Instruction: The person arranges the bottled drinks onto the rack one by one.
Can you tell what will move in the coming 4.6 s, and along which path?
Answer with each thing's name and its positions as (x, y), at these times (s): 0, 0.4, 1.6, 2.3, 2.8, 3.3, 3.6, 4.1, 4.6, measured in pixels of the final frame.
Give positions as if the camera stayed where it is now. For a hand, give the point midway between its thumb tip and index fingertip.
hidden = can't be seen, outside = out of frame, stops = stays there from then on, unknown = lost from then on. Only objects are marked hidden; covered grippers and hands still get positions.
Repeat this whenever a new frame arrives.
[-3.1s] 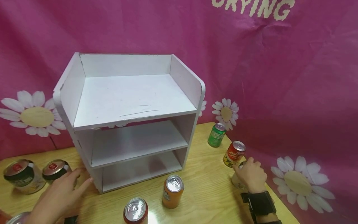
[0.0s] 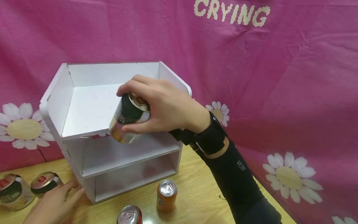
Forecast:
green and white kvass can: (129, 118) (114, 114) (102, 104) (95, 100) (92, 98) (84, 98) (79, 99) (72, 99) (72, 99)
right hand: (127, 114) (109, 110) (95, 92) (97, 89) (99, 103) (92, 108) (88, 109) (79, 111) (84, 111)

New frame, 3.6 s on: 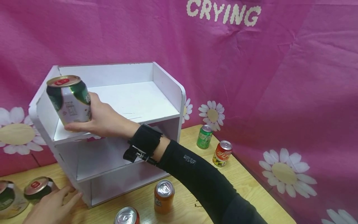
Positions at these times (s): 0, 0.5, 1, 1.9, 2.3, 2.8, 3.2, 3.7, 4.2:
green and white kvass can: (70, 103) (62, 103) stops
right hand: (80, 112) (70, 115) (76, 115) (79, 111) (74, 117) (78, 112) stops

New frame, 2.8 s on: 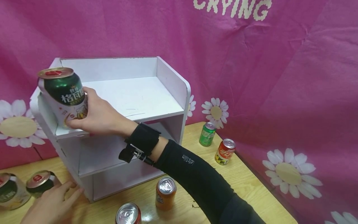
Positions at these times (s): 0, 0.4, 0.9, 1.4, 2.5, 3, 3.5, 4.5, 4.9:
right hand: (80, 107) (78, 111) (80, 108) (79, 108) (79, 110) (114, 112) (169, 152) (165, 187) (166, 190)

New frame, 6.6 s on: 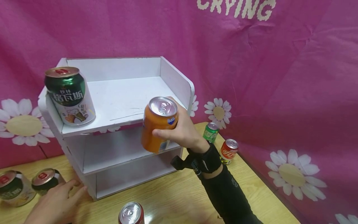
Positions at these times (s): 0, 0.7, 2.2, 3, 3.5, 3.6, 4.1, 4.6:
orange Fanta can: (159, 124) (131, 99) (122, 92) stops
right hand: (156, 116) (129, 92) (126, 99) (125, 100) (124, 99) stops

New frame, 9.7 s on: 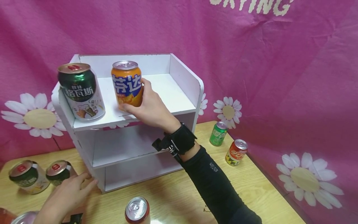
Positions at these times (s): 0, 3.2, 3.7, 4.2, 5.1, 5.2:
orange Fanta can: (26, 220) hidden hidden hidden (101, 175) (109, 170)
right hand: (134, 93) (165, 165) (165, 170) stops

